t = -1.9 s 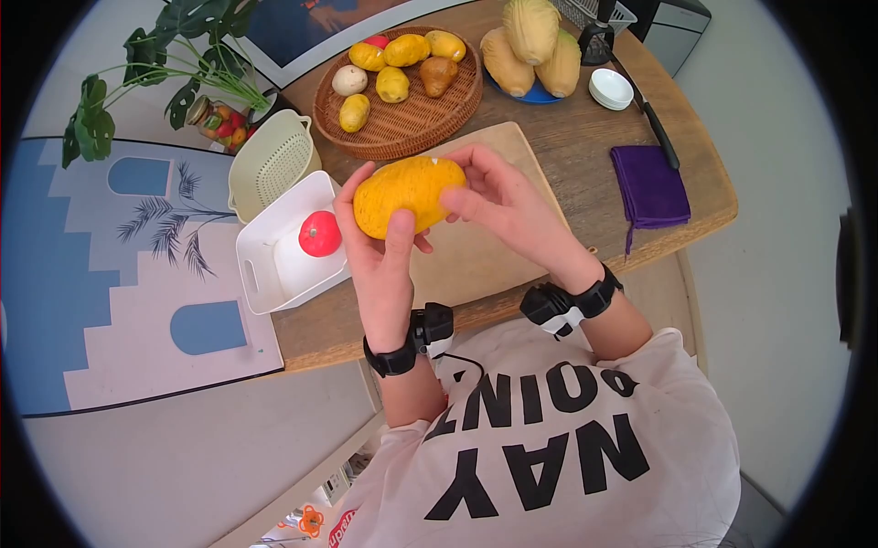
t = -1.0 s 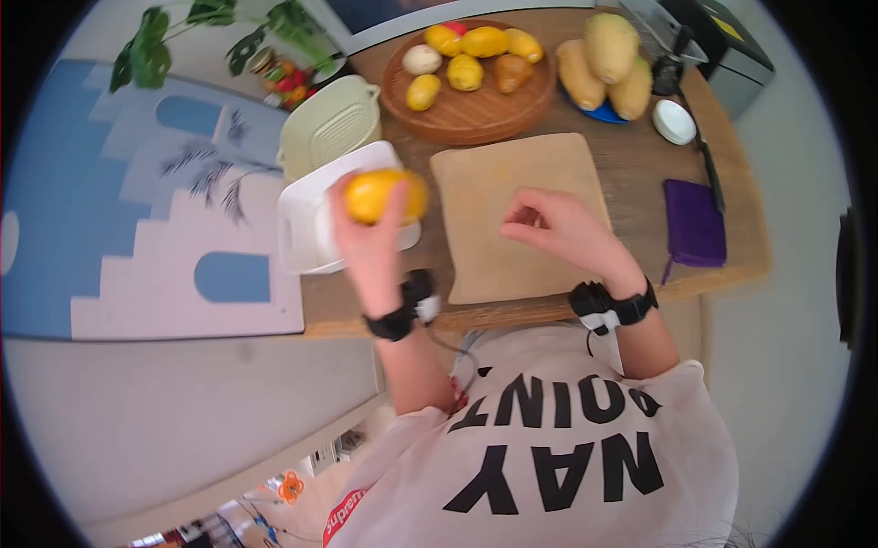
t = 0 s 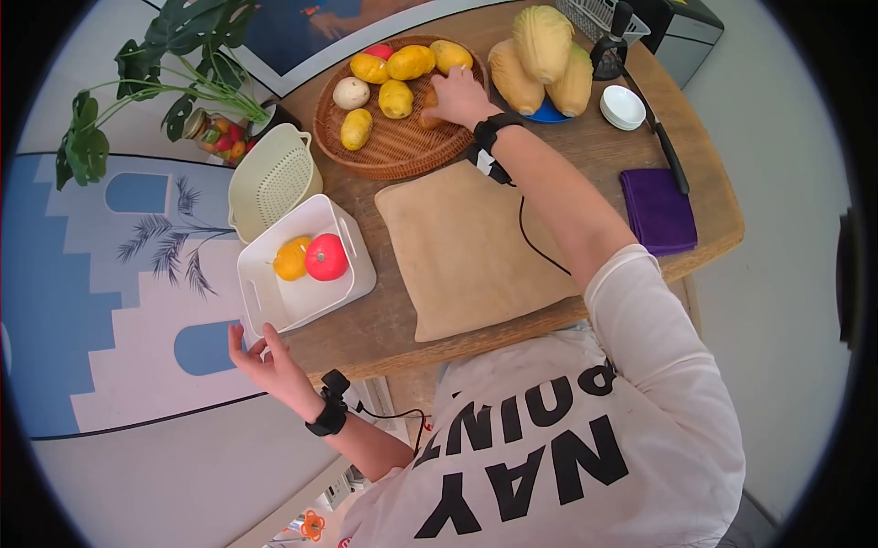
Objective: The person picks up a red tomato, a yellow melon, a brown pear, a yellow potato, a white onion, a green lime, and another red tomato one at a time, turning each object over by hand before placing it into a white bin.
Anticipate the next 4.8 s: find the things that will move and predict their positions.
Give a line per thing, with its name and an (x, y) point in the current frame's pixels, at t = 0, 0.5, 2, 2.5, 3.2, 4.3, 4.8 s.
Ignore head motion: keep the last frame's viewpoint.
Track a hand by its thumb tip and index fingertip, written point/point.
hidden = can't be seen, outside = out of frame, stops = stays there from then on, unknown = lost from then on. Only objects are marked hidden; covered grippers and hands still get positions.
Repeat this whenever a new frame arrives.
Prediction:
brown pear: (432, 107) (367, 182) (468, 306) (511, 298) (490, 314) (469, 307) (465, 308)
left hand: (266, 326)/(237, 325) (380, 252)/(326, 211) (479, 315)/(411, 246) (518, 290)/(456, 241) (505, 311)/(446, 251) (491, 308)/(441, 248) (478, 307)/(431, 256)
right hand: (431, 118)/(436, 82) (385, 205)/(362, 138) (474, 310)/(469, 233) (508, 290)/(507, 250) (511, 266)/(474, 264) (472, 285)/(456, 252) (481, 272)/(462, 259)

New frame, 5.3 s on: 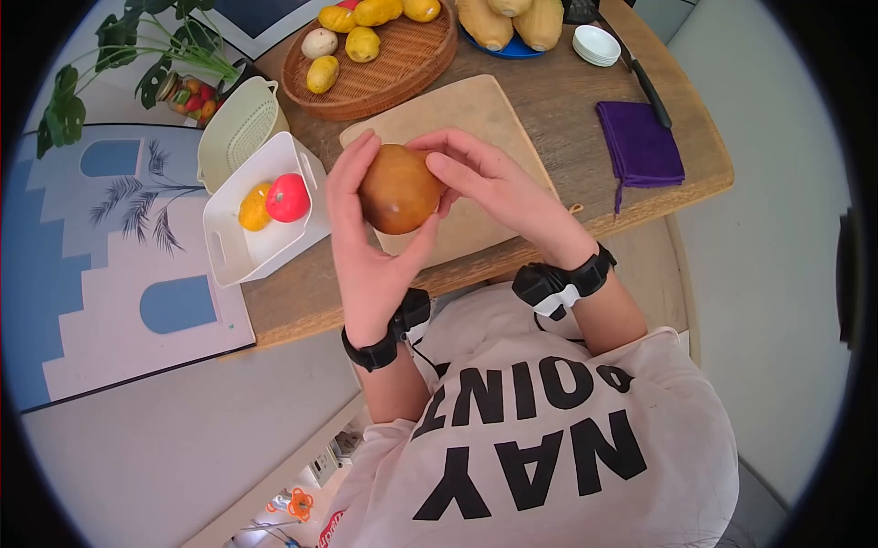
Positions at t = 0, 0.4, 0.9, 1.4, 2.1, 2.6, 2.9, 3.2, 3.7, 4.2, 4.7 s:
brown pear: (399, 189) (384, 192) (391, 186) (418, 196) (398, 192) (374, 193) (388, 182) (376, 192) (374, 197) (387, 194) (391, 184)
left hand: (432, 213)/(371, 141) (417, 213)/(349, 156) (436, 216)/(348, 152) (434, 228)/(388, 143) (447, 213)/(348, 160) (434, 215)/(323, 151) (416, 209)/(336, 153) (399, 207)/(333, 160) (420, 211)/(344, 159) (427, 218)/(364, 156) (427, 218)/(345, 147)
right hand: (427, 163)/(409, 154) (429, 169)/(412, 147) (438, 153)/(411, 153) (415, 196)/(408, 148) (415, 217)/(399, 136) (426, 171)/(409, 140) (427, 175)/(413, 143) (424, 184)/(412, 155) (422, 167)/(402, 146) (448, 146)/(399, 124) (426, 165)/(408, 138)

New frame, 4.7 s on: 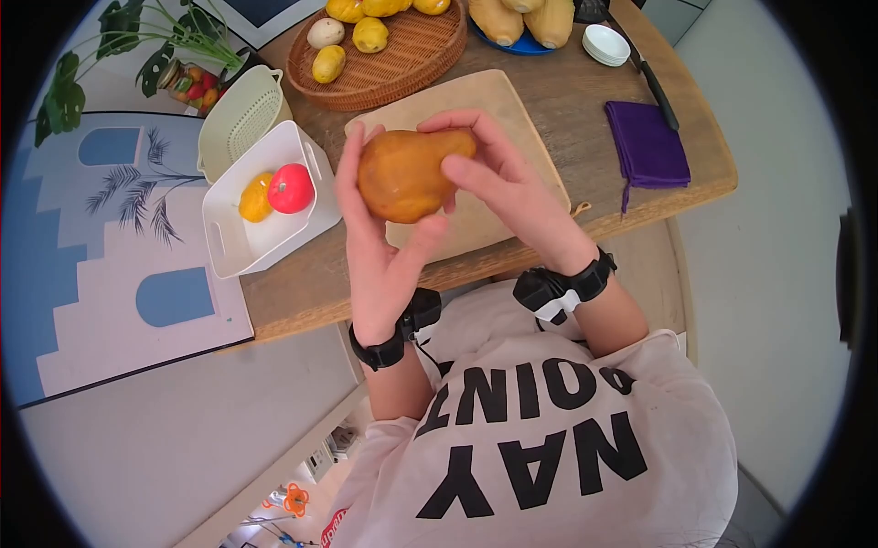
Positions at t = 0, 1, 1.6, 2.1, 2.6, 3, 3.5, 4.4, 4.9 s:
left hand: (444, 210)/(359, 134) (430, 209)/(372, 148) (432, 196)/(388, 143) (446, 198)/(384, 137) (448, 202)/(401, 135) (419, 190)/(387, 139) (402, 194)/(376, 145) (396, 202)/(362, 152) (400, 205)/(356, 154)
right hand: (445, 155)/(425, 127) (436, 165)/(420, 142) (415, 184)/(403, 151) (432, 173)/(412, 137) (429, 177)/(416, 138) (427, 178)/(419, 134) (429, 194)/(417, 131) (423, 218)/(393, 153) (423, 223)/(387, 161)

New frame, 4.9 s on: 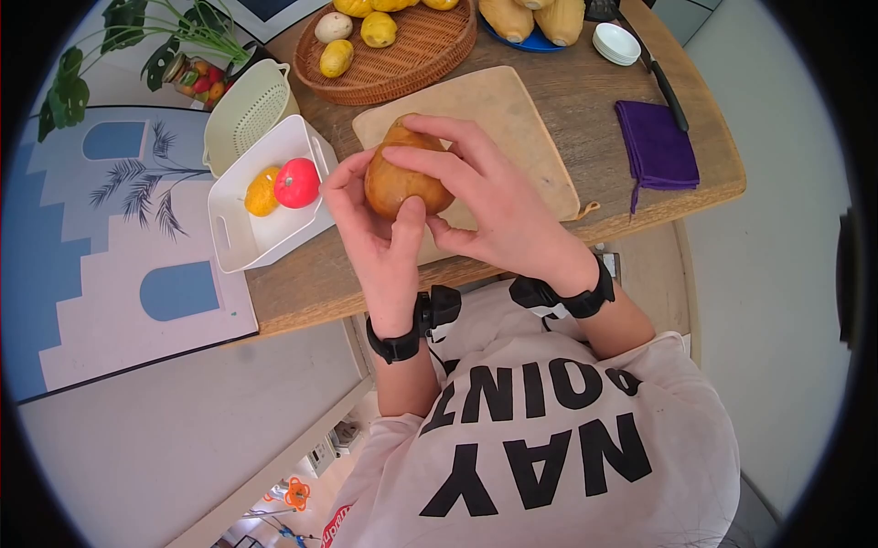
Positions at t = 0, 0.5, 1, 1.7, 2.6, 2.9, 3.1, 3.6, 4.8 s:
brown pear: (407, 173) (410, 187) (409, 184) (437, 187) (414, 186) (414, 187) (411, 187) (411, 172) (418, 181)
left hand: (409, 202)/(365, 149) (406, 205)/(364, 155) (435, 205)/(368, 154) (453, 213)/(421, 152) (441, 211)/(398, 155) (434, 213)/(402, 157) (431, 212)/(395, 157) (444, 197)/(370, 133) (469, 215)/(387, 140)
right hand: (433, 220)/(397, 157) (431, 233)/(406, 133) (432, 224)/(406, 139) (460, 156)/(446, 135) (450, 164)/(426, 150) (452, 158)/(425, 151) (454, 161)/(422, 146) (440, 190)/(428, 148) (451, 166)/(439, 141)

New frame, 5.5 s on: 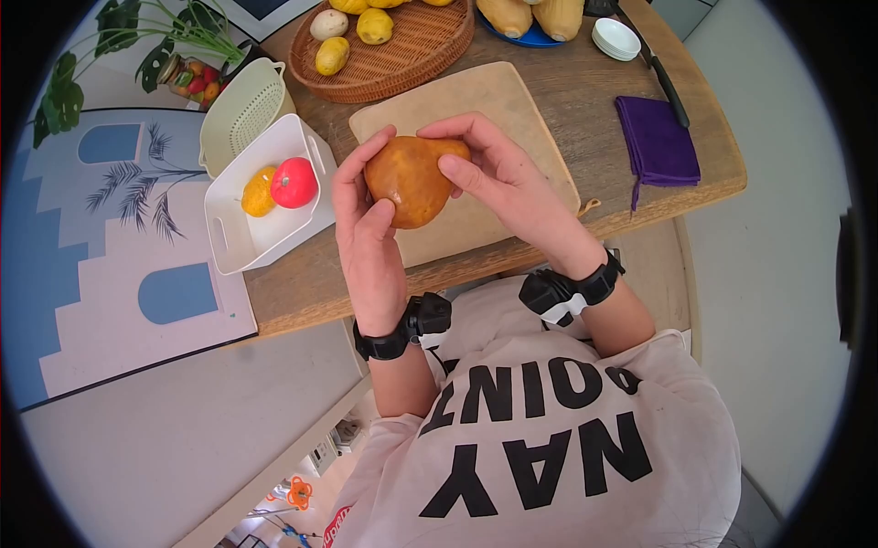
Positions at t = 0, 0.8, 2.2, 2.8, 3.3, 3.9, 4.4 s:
brown pear: (410, 179) (270, 206) hidden (275, 221) stops
scarred yellow potato: (332, 55) (332, 55) (369, 48) (512, 61) (481, 128) (456, 135) (460, 139)
left hand: (388, 199)/(373, 136) (285, 194)/(252, 183) (366, 73)/(356, 35) (421, 77)/(448, 53) (434, 136)/(437, 104) (468, 168)/(419, 107) (469, 179)/(423, 110)
right hand: (441, 160)/(425, 137) (453, 174)/(446, 157) (465, 177)/(463, 167) (510, 106)/(513, 48) (476, 149)/(471, 84) (466, 154)/(451, 92) (464, 151)/(457, 98)

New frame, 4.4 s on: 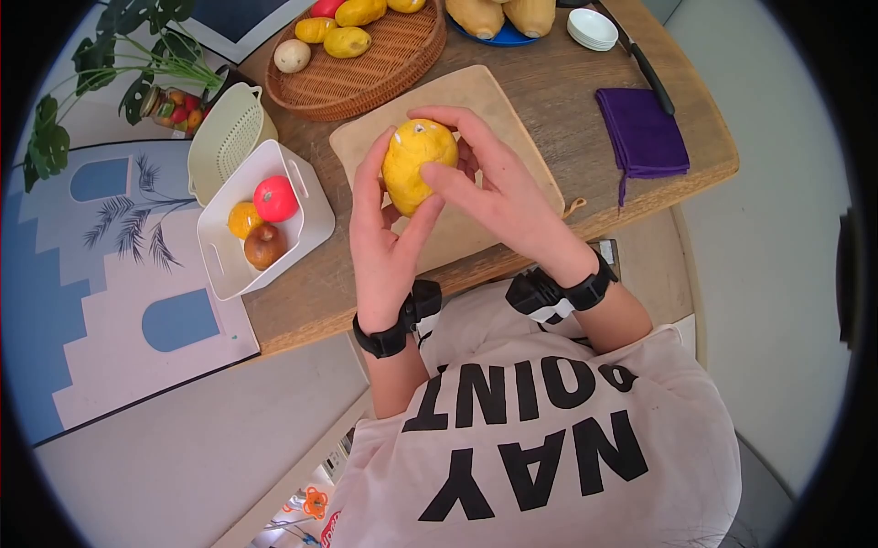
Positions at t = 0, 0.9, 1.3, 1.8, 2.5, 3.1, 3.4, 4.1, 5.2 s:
scarred yellow potato: (418, 166) (417, 178) (410, 185) (406, 210) (389, 210) (411, 181) (407, 185) (390, 182) (394, 176)
left hand: (440, 198)/(388, 133) (377, 185)/(379, 140) (452, 210)/(398, 143) (395, 226)/(415, 148) (326, 195)/(403, 170) (401, 211)/(379, 137) (415, 209)/(377, 139) (342, 187)/(394, 158) (338, 182)/(384, 145)
right hand: (429, 173)/(419, 118) (447, 129)/(422, 141) (427, 148)/(412, 137) (425, 162)/(412, 154) (418, 180)/(400, 157) (432, 152)/(403, 133) (428, 162)/(401, 136) (405, 240)/(385, 131) (416, 201)/(399, 127)

